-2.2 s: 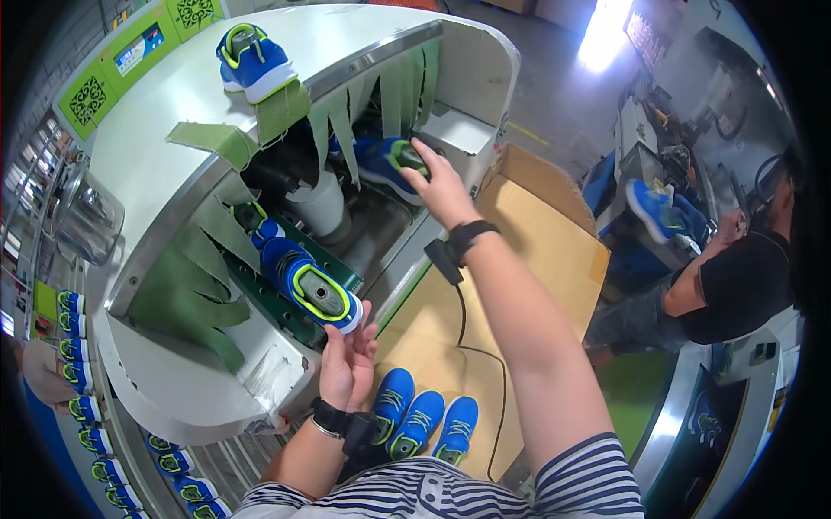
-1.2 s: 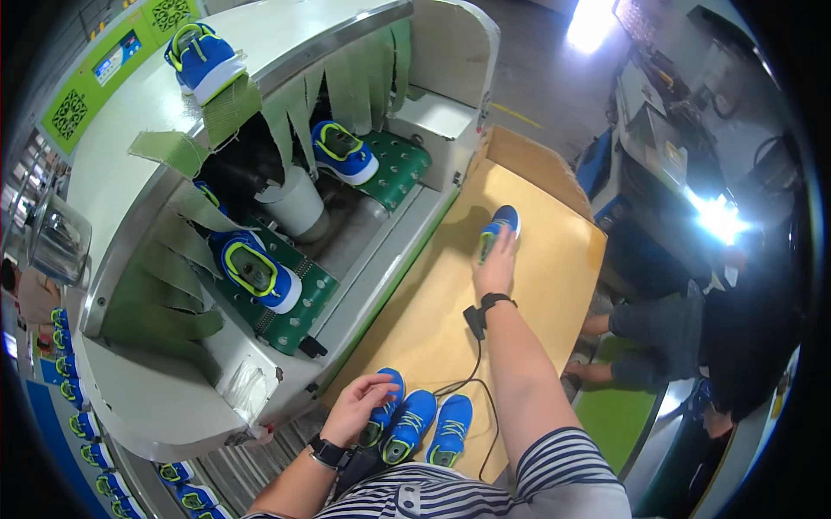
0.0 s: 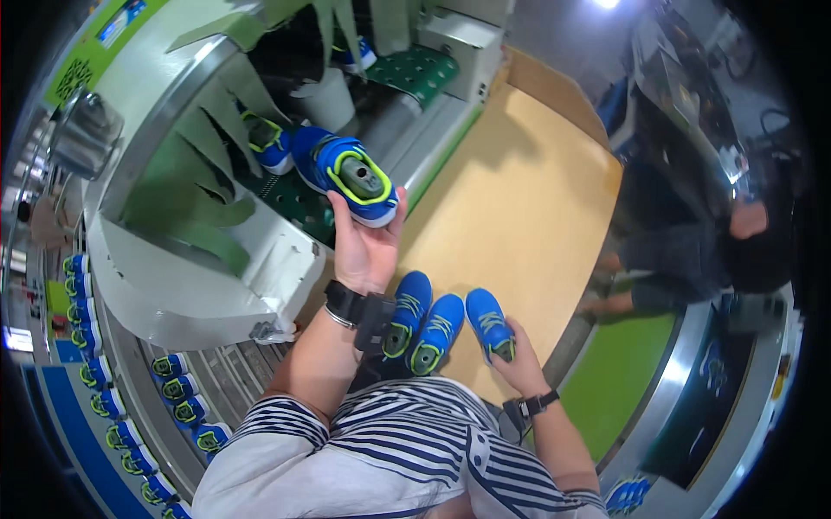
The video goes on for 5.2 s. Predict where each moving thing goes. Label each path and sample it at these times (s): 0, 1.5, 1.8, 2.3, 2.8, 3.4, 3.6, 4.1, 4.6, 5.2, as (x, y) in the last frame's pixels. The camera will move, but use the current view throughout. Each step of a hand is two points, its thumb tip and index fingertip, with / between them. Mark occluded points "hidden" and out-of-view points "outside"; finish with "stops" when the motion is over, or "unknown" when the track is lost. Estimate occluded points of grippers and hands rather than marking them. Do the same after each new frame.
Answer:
blue sneaker with lime trim: (490, 324) (381, 48) (381, 48) (381, 48) (381, 48) hidden hidden hidden hidden hidden
blue sneaker with lime trim: (344, 175) (292, 139) (292, 139) (292, 139) (292, 139) hidden hidden hidden hidden hidden
blue sneaker with lime trim: hidden (467, 219) (480, 209) (507, 291) (468, 309) (473, 319) stops
left hand: (328, 193)/(371, 178) (435, 316)/(431, 287) (431, 317)/(431, 288) (432, 312)/(427, 282) (402, 307)/(392, 273) (440, 338)/(435, 304) (442, 333)/(438, 303) (432, 321)/(434, 296) (435, 322)/(435, 294) (440, 328)/(435, 296)
right hand: (487, 360)/(507, 317) (506, 290)/(520, 266) (447, 258)/(459, 209) (501, 327)/(526, 300) (444, 342)/(481, 307) (511, 435)/(512, 433) (483, 477)/(482, 476) (461, 486)/(461, 484) (479, 486)/(476, 486) (458, 489)/(456, 488)

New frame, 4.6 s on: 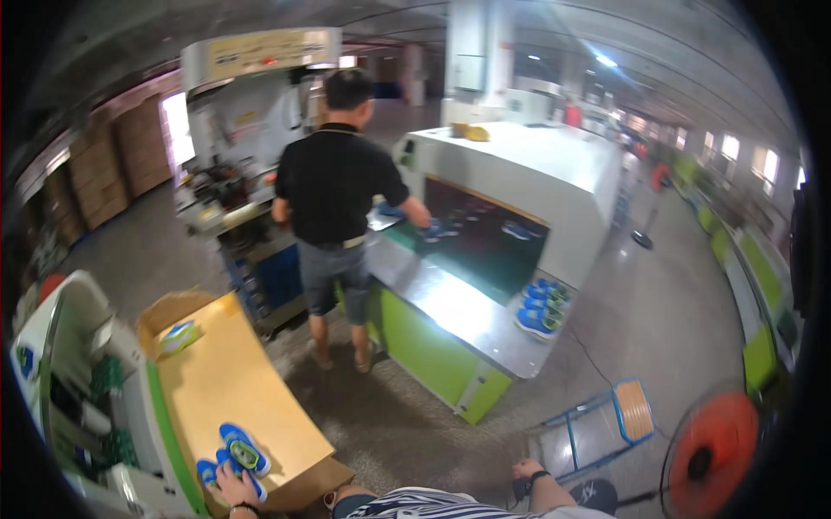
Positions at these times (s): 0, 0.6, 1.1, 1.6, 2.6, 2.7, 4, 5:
left hand: (247, 474)/(227, 463) (245, 472)/(224, 463) (243, 472)/(224, 463) (242, 472)/(221, 463) (231, 469)/(214, 459) (232, 469)/(215, 459) (247, 475)/(227, 466) (234, 468)/(221, 463)
right hand: (511, 470)/(513, 471) (505, 491)/(510, 492) (554, 476)/(559, 475) (477, 507)/(476, 506) (505, 452)/(507, 450) (504, 453)/(507, 450) (488, 472)/(493, 475) (446, 443)/(451, 444)

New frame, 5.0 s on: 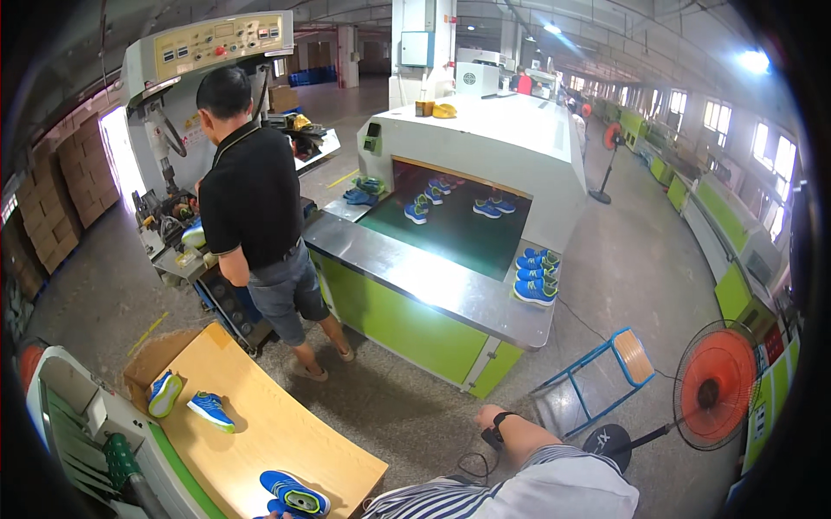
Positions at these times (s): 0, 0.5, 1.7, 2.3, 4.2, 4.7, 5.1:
blue sneaker with lime trim: (295, 493) (295, 493) (289, 489) (306, 478) (108, 485) (108, 485) hidden
blue sneaker with lime trim: (210, 411) (210, 411) (252, 450) (239, 447) hidden hidden hidden
blue sneaker with lime trim: hidden (145, 419) (145, 419) (145, 419) (145, 419) (171, 432) (197, 440)
blue sneaker with lime trim: hidden hidden hidden hidden (209, 466) (267, 452) (267, 452)
left hand: (290, 515)/(273, 514) (295, 513)/(284, 510) (311, 490)/(284, 501) (250, 458)/(221, 458) (320, 517)/outside (318, 516)/outside outside
right hand: (475, 424)/(478, 423) (441, 396)/(444, 397) (259, 438)/(230, 447) (327, 476)/(285, 477) (236, 457)/(217, 457) (192, 411)/(171, 403) (204, 420)/(197, 412)

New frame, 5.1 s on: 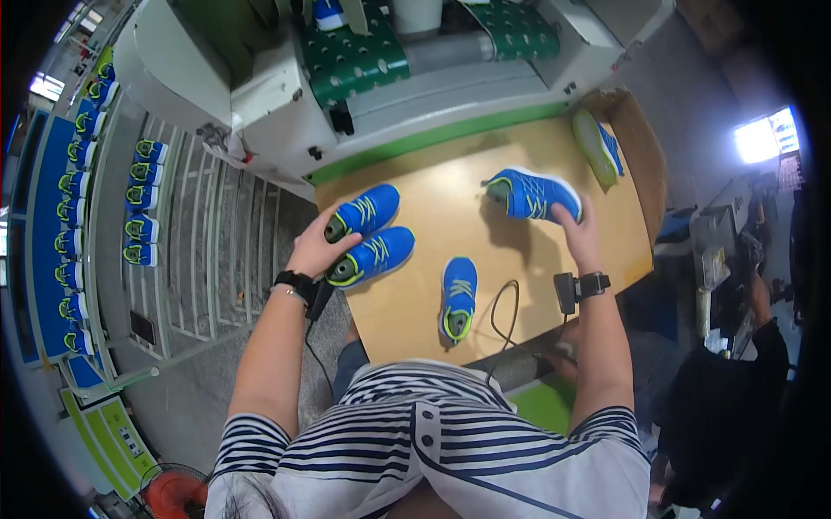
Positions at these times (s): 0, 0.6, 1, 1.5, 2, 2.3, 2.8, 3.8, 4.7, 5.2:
blue sneaker with lime trim: (362, 213) (386, 266) (342, 244) (354, 102) (336, 11) (336, 11) (336, 11) (336, 11) hidden hidden
blue sneaker with lime trim: (600, 145) (600, 145) (600, 145) (600, 145) (600, 145) (592, 152) (578, 241) (411, 256) (410, 249) (410, 249)
blue sneaker with lime trim: (532, 195) (435, 294) (428, 262) (594, 113) outside outside outside outside hidden hidden
blue sneaker with lime trim: hidden hidden hidden hidden hidden hidden hidden hidden (552, 209) (535, 243)
left hand: (356, 235)/(331, 198) (397, 325)/(361, 255) (367, 293)/(317, 234) (363, 139)/(316, 87) (347, 112)/(333, 86) (356, 269)/(357, 258) (348, 307)/(342, 286) (384, 279)/(360, 248) (420, 296)/(418, 257) (421, 294)/(422, 255)
right hand: (556, 207)/(568, 197) (433, 238)/(433, 213) (429, 294)/(442, 245) (604, 130)/(638, 100) (548, 93)/(569, 63) (597, 165)/(615, 176) (570, 270)/(599, 259) (413, 293)/(421, 249) (509, 258)/(524, 242) (528, 258)/(557, 237)

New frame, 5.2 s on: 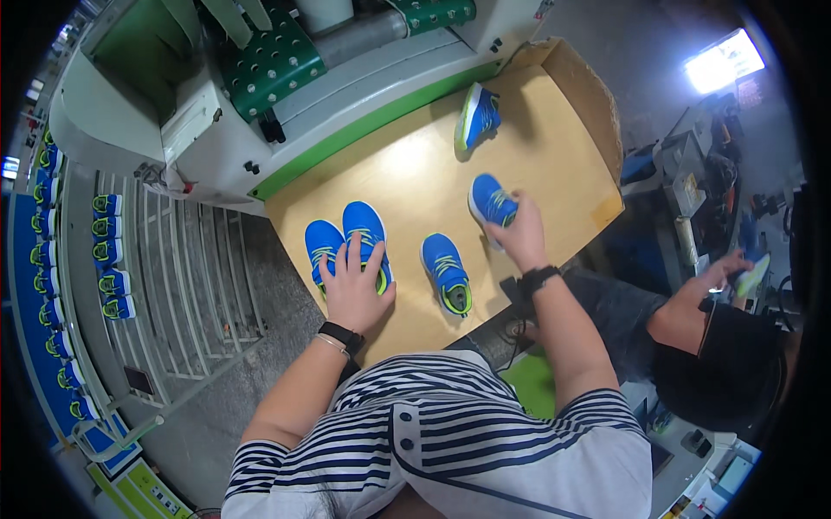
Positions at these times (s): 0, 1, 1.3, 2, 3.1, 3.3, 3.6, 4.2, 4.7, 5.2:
blue sneaker with lime trim: (447, 274) (414, 283) (433, 292) stops
blue sneaker with lime trim: (476, 118) (476, 118) (476, 118) (476, 118) (489, 104) (481, 129) (599, 190) (573, 200) (517, 294) (508, 328)
blue sneaker with lime trim: (493, 208) (444, 262) (460, 272) hidden (467, 282) stops
blue sneaker with lime trim: hidden hidden hidden (568, 186) (568, 186) (568, 186) (568, 186) (546, 215) (483, 307) (481, 325)
left hand: (389, 284)/(381, 245) (388, 282)/(377, 242) (387, 284)/(376, 244) (390, 286)/(379, 250) (389, 285)/(377, 247) (390, 286)/(378, 247) (389, 286)/(378, 248) (396, 283)/(384, 245) outside outside
right hand: (490, 225)/(515, 197) (421, 316)/(442, 279) (440, 323)/(456, 282) (426, 261)/(426, 238) (468, 137)/(457, 121) (482, 140)/(483, 128) (604, 168)/(601, 168) (532, 221)/(553, 196) (505, 276)/(520, 244) (516, 263)/(536, 237)

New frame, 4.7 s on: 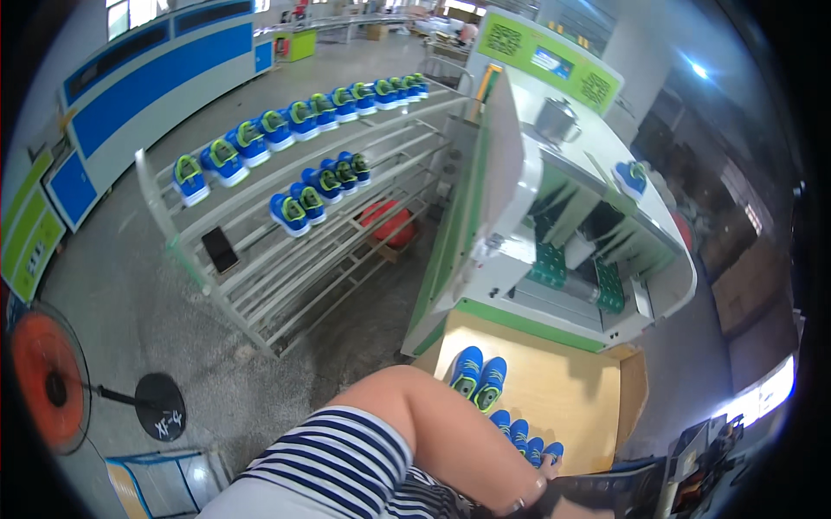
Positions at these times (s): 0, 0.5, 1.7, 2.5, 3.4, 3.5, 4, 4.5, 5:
right hand: (520, 465)/(541, 453) (530, 463)/(554, 453) (534, 471)/(550, 466) (532, 491)/(550, 475) (452, 487)/(467, 469) (449, 487)/(464, 469) (413, 471)/(426, 455) (423, 461)/(434, 446) (498, 466)/(509, 455)

